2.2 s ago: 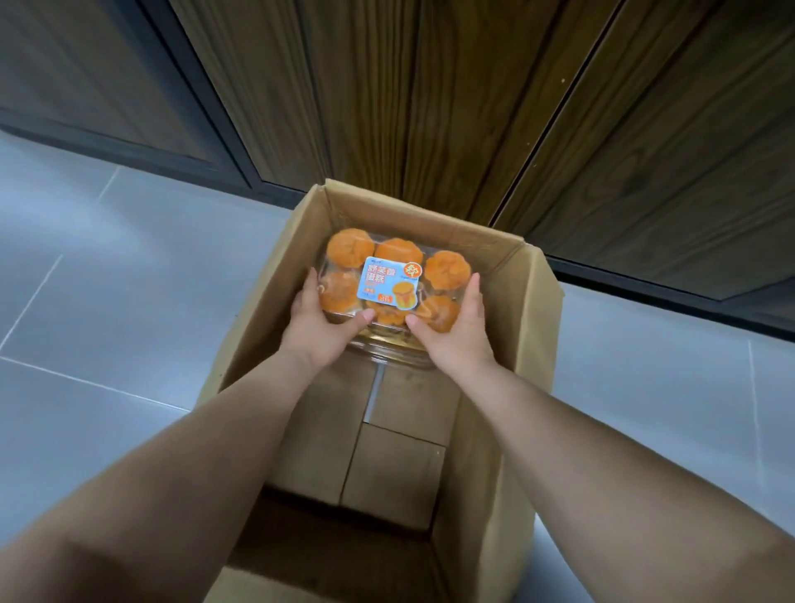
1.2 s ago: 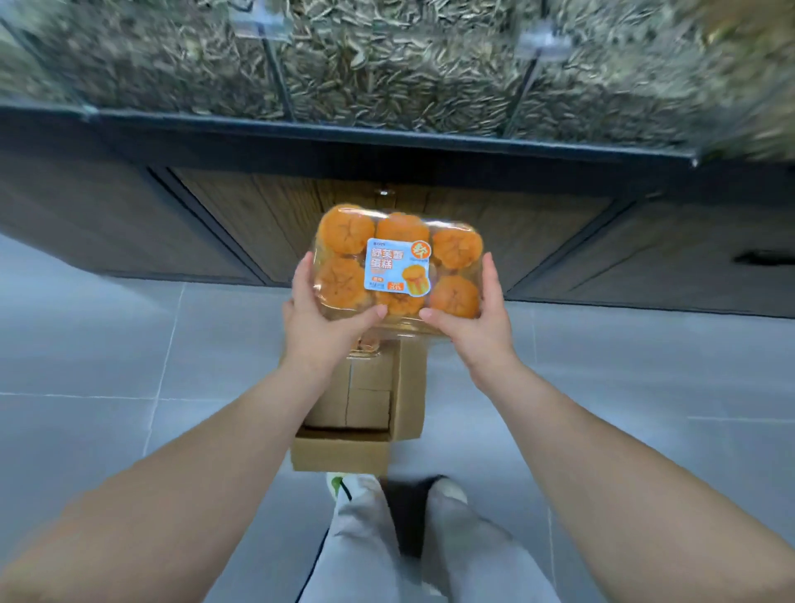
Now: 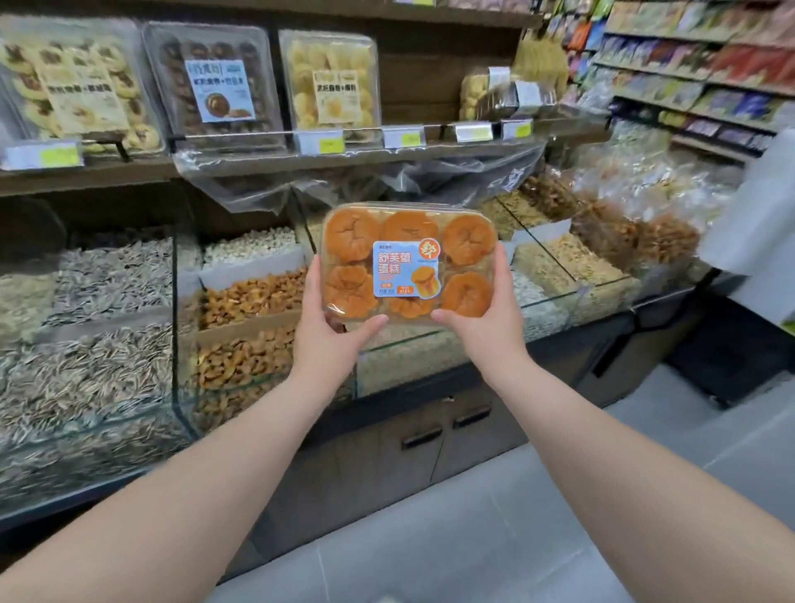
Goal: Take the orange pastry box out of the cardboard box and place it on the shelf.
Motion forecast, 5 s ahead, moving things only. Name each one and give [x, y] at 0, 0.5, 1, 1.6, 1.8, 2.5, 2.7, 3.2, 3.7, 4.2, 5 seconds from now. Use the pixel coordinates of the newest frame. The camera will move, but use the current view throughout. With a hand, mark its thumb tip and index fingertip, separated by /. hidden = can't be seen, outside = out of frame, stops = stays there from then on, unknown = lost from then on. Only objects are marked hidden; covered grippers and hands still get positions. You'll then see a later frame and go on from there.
clear box of orange pastries: [409, 265] [458, 160] [464, 84] [420, 84] stops
left hand: [386, 317]/[320, 254] [445, 192]/[400, 144] [461, 112]/[420, 73] [419, 106]/[384, 78] [417, 110]/[384, 81] [453, 116]/[445, 105] [458, 163]/[450, 155] [413, 391]/[400, 385] outside unknown
right hand: [434, 309]/[498, 238] [476, 189]/[523, 140] [484, 106]/[515, 62] [439, 101]/[452, 67] [438, 105]/[454, 72] [465, 109]/[461, 99] [466, 157]/[459, 149] [418, 352]/[402, 342] outside outside outside

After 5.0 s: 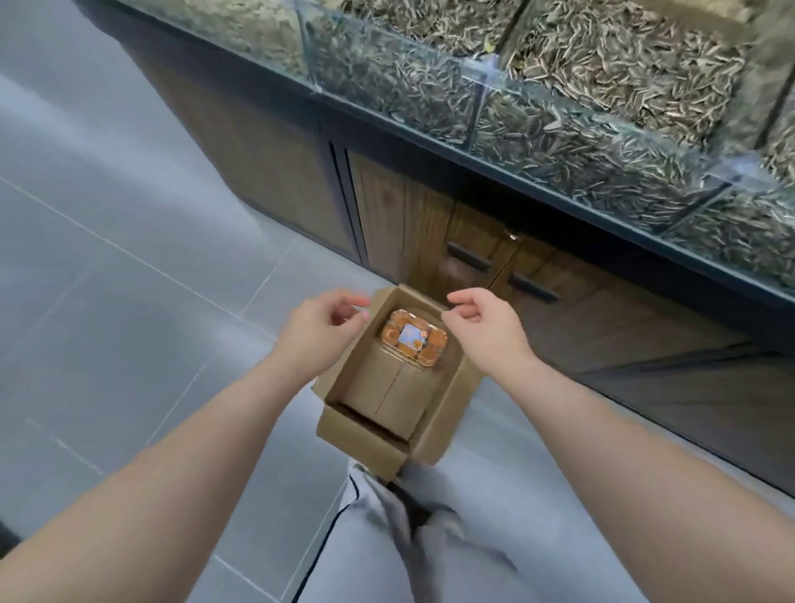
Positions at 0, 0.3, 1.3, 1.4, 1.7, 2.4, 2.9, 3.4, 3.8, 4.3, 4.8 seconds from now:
clear box of orange pastries: [414, 337] [414, 337] [415, 337] [415, 336] [413, 335] [489, 306] outside hidden hidden hidden hidden
left hand: [367, 310]/[370, 302] [385, 338]/[386, 336] [407, 346]/[384, 322] [407, 345]/[383, 324] [405, 346]/[378, 329] [472, 344]/[423, 275] outside unknown
right hand: [446, 309]/[446, 295] [431, 346]/[435, 338] [416, 352]/[451, 340] [417, 349]/[451, 337] [417, 349]/[453, 331] [496, 349]/[575, 315] outside unknown

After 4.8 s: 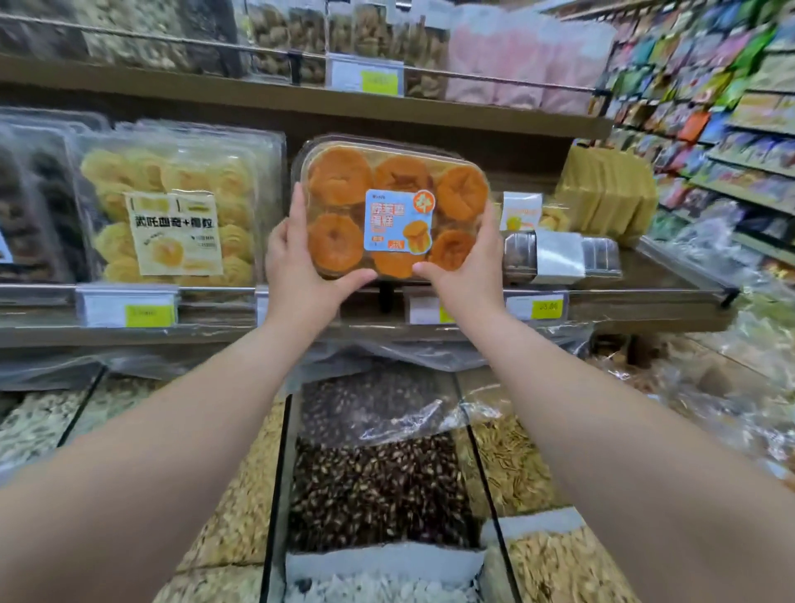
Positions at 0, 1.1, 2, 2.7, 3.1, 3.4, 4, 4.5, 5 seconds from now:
clear box of orange pastries: [395, 215] [379, 235] stops
clear box of brown cookies with white label: [559, 256] [559, 256] [539, 241] [521, 246] [535, 246] [535, 246] [535, 246] hidden hidden
left hand: [373, 269]/[293, 183] [407, 280]/[379, 225] [522, 238]/[497, 203] [513, 249]/[487, 206] [410, 304]/[385, 266] [235, 309]/[196, 268] [143, 275]/[93, 232] [60, 278]/[22, 231] outside
right hand: [413, 262]/[485, 199] [474, 285]/[490, 236] [587, 243]/[624, 213] [570, 249]/[608, 216] [452, 289]/[457, 251] [297, 292]/[310, 248] [227, 265]/[237, 210] [167, 265]/[191, 214] outside/[9, 201]

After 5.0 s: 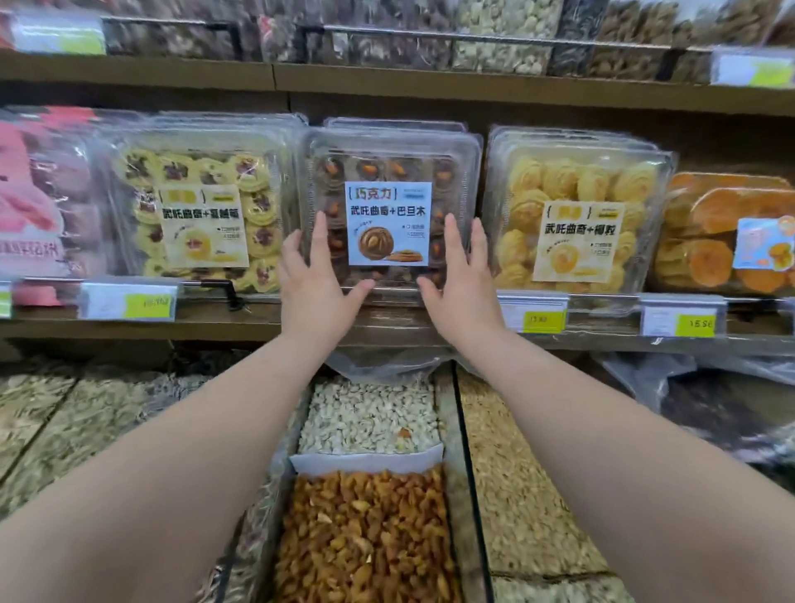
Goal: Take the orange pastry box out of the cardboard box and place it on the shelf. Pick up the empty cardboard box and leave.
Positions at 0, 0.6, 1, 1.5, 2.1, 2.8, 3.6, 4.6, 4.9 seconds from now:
left hand: [369, 275]/[316, 213] [350, 272]/[323, 222] [197, 277]/[141, 221] [171, 256]/[144, 211] [127, 307]/[117, 245] unknown
right hand: [422, 273]/[451, 212] [413, 268]/[453, 218] [255, 266]/[273, 205] [251, 266]/[267, 206] [207, 320]/[236, 261] unknown

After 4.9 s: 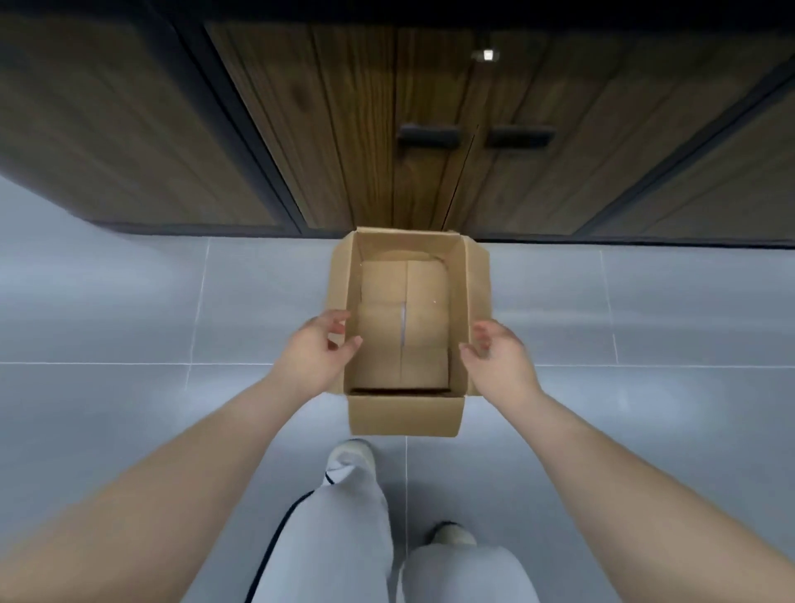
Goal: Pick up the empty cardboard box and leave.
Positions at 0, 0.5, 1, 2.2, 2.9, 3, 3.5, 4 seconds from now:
open cardboard box: [405, 326] [405, 323] [406, 323] outside outside outside outside outside
left hand: [357, 334]/[349, 312] [354, 354]/[343, 327] [352, 354]/[341, 324] unknown
right hand: [463, 341]/[471, 319] [452, 367]/[472, 335] [468, 367]/[477, 331] outside outside outside outside outside

